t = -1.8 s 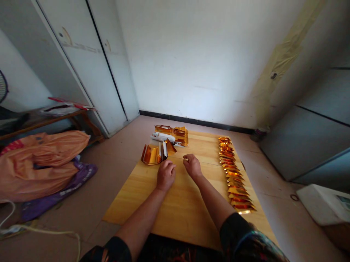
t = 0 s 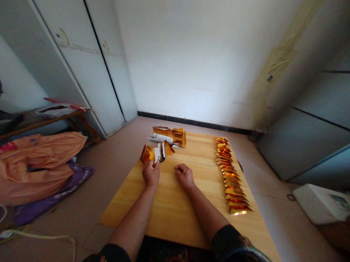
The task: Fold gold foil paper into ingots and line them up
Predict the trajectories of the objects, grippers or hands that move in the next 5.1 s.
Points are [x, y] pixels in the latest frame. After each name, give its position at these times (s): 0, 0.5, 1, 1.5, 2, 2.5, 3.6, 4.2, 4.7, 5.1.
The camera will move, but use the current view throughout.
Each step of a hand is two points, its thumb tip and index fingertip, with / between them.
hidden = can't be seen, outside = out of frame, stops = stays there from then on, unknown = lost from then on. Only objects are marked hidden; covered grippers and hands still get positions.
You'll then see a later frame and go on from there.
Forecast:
gold foil sheet with white back: [156, 155] [162, 156] [177, 160] [180, 176] [183, 179] [183, 173] [180, 171] [180, 170] stops
left hand: [157, 161]/[156, 166] [161, 161]/[160, 164] [170, 166]/[167, 166] [171, 181]/[172, 165] [175, 183]/[183, 180] [179, 178]/[181, 177] [176, 169]/[176, 160] [175, 168]/[175, 159] [176, 167]/[176, 163] [179, 169]/[180, 171]
right hand: [177, 170]/[174, 170] [177, 170]/[176, 170] [185, 165]/[191, 158] [188, 169]/[182, 166] [184, 170]/[182, 168] [192, 172]/[187, 172] [185, 164]/[186, 165] [186, 163]/[187, 163] [185, 163]/[188, 162] [187, 164]/[187, 165]

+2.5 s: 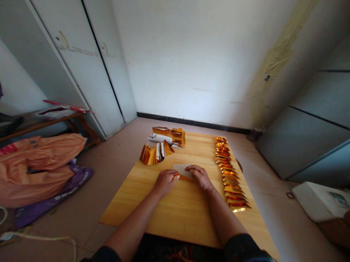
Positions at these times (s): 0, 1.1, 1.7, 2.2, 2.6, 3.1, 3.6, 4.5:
left hand: [179, 177]/[181, 177] [176, 169]/[176, 160] [174, 168]/[175, 159] [175, 167]/[176, 163] [179, 169]/[180, 170] [177, 174]/[178, 171] stops
right hand: [192, 171]/[186, 171] [185, 163]/[186, 165] [185, 163]/[186, 163] [184, 162]/[187, 162] [187, 164]/[186, 164] [183, 173]/[185, 172] [192, 172]/[187, 169] [192, 174]/[186, 172]

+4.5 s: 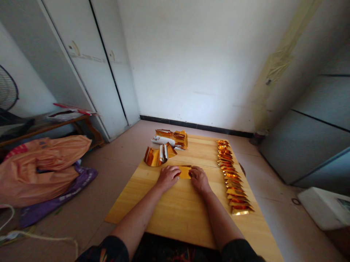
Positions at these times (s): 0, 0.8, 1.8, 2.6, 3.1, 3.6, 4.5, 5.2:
left hand: [178, 177]/[182, 172] [184, 179]/[186, 172] [185, 174]/[188, 174] [183, 170]/[183, 165] [184, 170]/[184, 173] [183, 173]/[183, 172] [178, 172]/[183, 168] [180, 173]/[184, 170]
right hand: [194, 176]/[188, 174] [193, 175]/[191, 178] [195, 179]/[193, 177] [196, 171]/[195, 171] [195, 171]/[193, 173] [187, 173]/[193, 171] [200, 172]/[196, 167] [199, 176]/[195, 175]

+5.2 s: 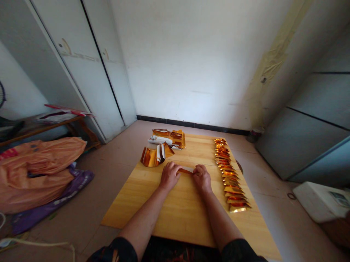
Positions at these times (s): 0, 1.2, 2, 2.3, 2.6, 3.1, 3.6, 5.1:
right hand: [197, 175]/[193, 174] [197, 175]/[193, 174] [193, 173]/[191, 173] [193, 172]/[192, 173] [194, 172]/[193, 173] [196, 169]/[194, 171] [196, 170]/[195, 173] [191, 171]/[191, 171]

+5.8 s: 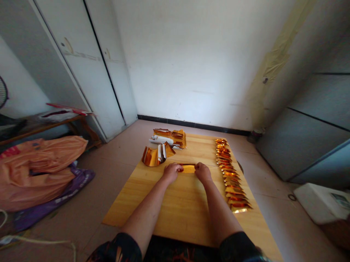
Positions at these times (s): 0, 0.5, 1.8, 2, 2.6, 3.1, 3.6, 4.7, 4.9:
gold foil sheet with white back: [188, 169] [187, 169] [187, 171] [187, 172] [186, 176] [187, 176] [189, 177] [186, 173] [185, 173]
left hand: [175, 171]/[182, 170] [178, 172]/[182, 168] [178, 174]/[182, 169] [176, 174]/[181, 173] [175, 176]/[181, 177] [183, 175]/[181, 176] [183, 178]/[184, 180] [185, 181]/[186, 177] [185, 181]/[186, 178]
right hand: [199, 170]/[195, 169] [198, 171]/[195, 167] [192, 177]/[192, 171] [191, 178]/[192, 176] [197, 182]/[191, 182] [193, 178]/[193, 180] [197, 176]/[197, 176] [200, 174]/[197, 164] [195, 172]/[194, 158]

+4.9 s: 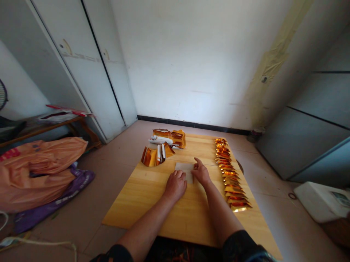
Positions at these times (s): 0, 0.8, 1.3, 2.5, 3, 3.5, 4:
right hand: [195, 171]/[194, 158] [192, 175]/[186, 172] [190, 175]/[187, 175] [196, 173]/[192, 172] [196, 183]/[191, 180] [191, 180]/[190, 180] [191, 178]/[189, 179]

